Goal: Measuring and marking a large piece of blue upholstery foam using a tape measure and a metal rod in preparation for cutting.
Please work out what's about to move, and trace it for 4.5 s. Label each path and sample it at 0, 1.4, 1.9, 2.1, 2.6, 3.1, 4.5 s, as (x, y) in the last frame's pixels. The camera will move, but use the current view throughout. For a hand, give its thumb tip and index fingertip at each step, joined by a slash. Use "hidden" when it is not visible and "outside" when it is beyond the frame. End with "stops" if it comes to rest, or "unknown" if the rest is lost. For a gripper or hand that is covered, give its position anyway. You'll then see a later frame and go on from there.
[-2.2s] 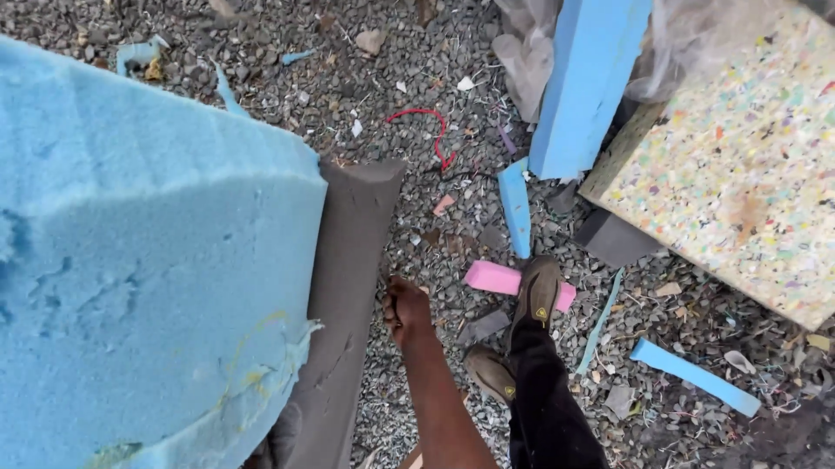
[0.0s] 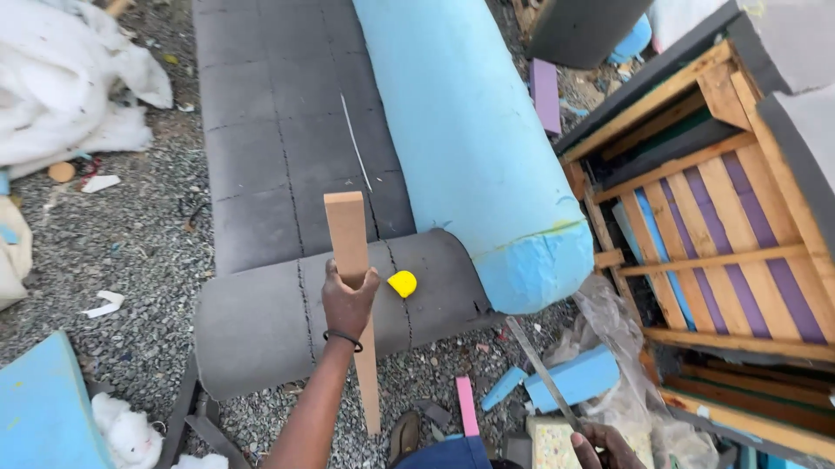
metal hacksaw blade: (545, 378) (629, 316) (643, 216) (648, 183) (657, 114) (619, 8) outside
left hand: (373, 270)/(348, 264) (510, 237)/(491, 215) (593, 199)/(531, 186) (592, 203)/(536, 185) (576, 201)/(523, 194) (555, 123)/(508, 149) (505, 72)/(488, 102)
right hand: (572, 427)/(574, 436) (658, 358)/(653, 367) unknown

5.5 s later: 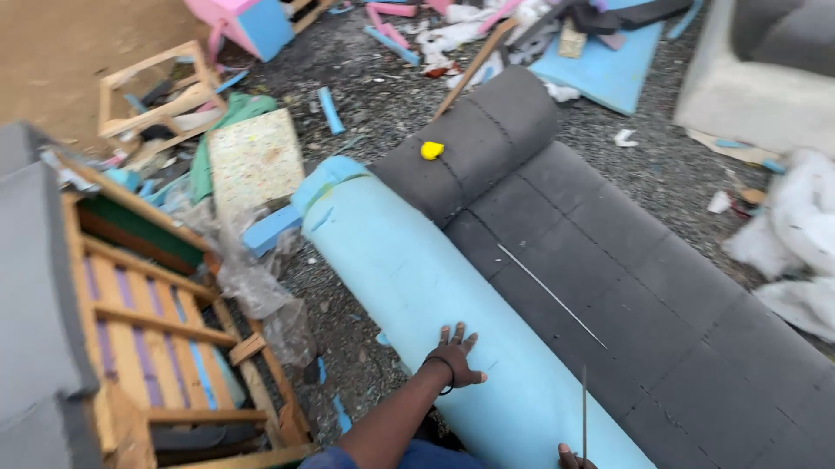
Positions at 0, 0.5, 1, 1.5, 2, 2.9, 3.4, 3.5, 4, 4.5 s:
metal hacksaw blade: hidden hidden (558, 397) (570, 401) (576, 405) stops

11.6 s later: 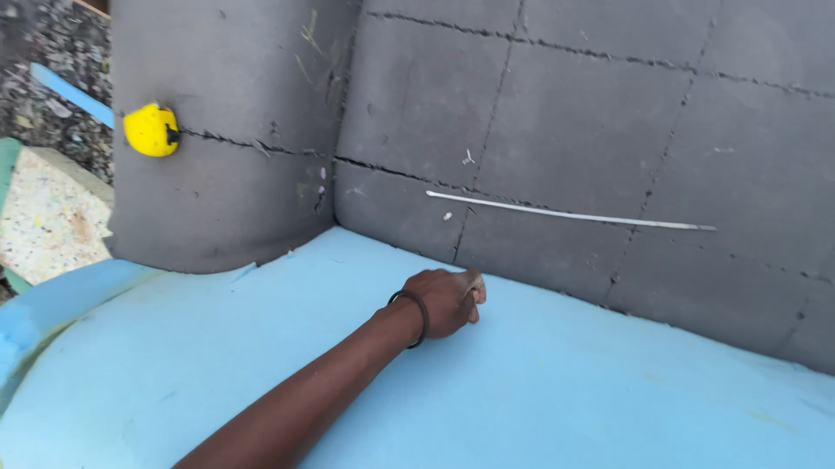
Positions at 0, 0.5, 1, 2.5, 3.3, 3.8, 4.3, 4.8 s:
metal hacksaw blade: hidden hidden hidden (527, 214) (427, 339) (602, 257) (528, 237) (459, 260)
yellow tape measure: (151, 130) (151, 130) (151, 130) (209, 145) (420, 453) outside outside (380, 402)
left hand: (468, 296)/(471, 305) (485, 297)/(484, 296) (553, 298)/(541, 290) (226, 136)/(207, 136) (446, 461)/(432, 396) (459, 460)/outside (495, 468)/outside (393, 351)/(403, 375)

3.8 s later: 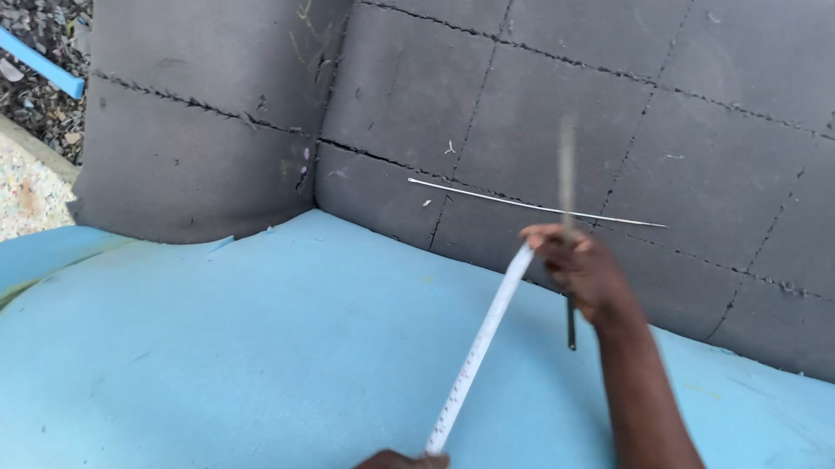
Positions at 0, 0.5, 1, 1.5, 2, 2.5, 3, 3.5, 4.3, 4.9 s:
metal hacksaw blade: (569, 232) (503, 215) (438, 232) (460, 227) (460, 227) (461, 228) (464, 226) (444, 225) (535, 257) (527, 254)
yellow tape measure: (424, 464) (476, 441) (360, 348) (353, 343) (346, 349) (350, 343) (354, 340) (355, 339) (351, 358) (350, 358)
left hand: (429, 418)/(436, 432) (464, 414)/(488, 419) (374, 304)/(381, 330) (362, 301)/(370, 323) (360, 310)/(362, 330) (362, 309)/(361, 326) (367, 317)/(362, 331) (367, 312)/(359, 328) (358, 325)/(335, 361) (357, 322)/(354, 358)
right hand: (532, 243)/(523, 238) (503, 256)/(511, 234) (462, 269)/(452, 257) (475, 263)/(466, 255) (474, 264)/(466, 256) (476, 262)/(467, 254) (478, 260)/(469, 253) (464, 261)/(459, 262) (515, 258)/(495, 260) (507, 256)/(490, 261)

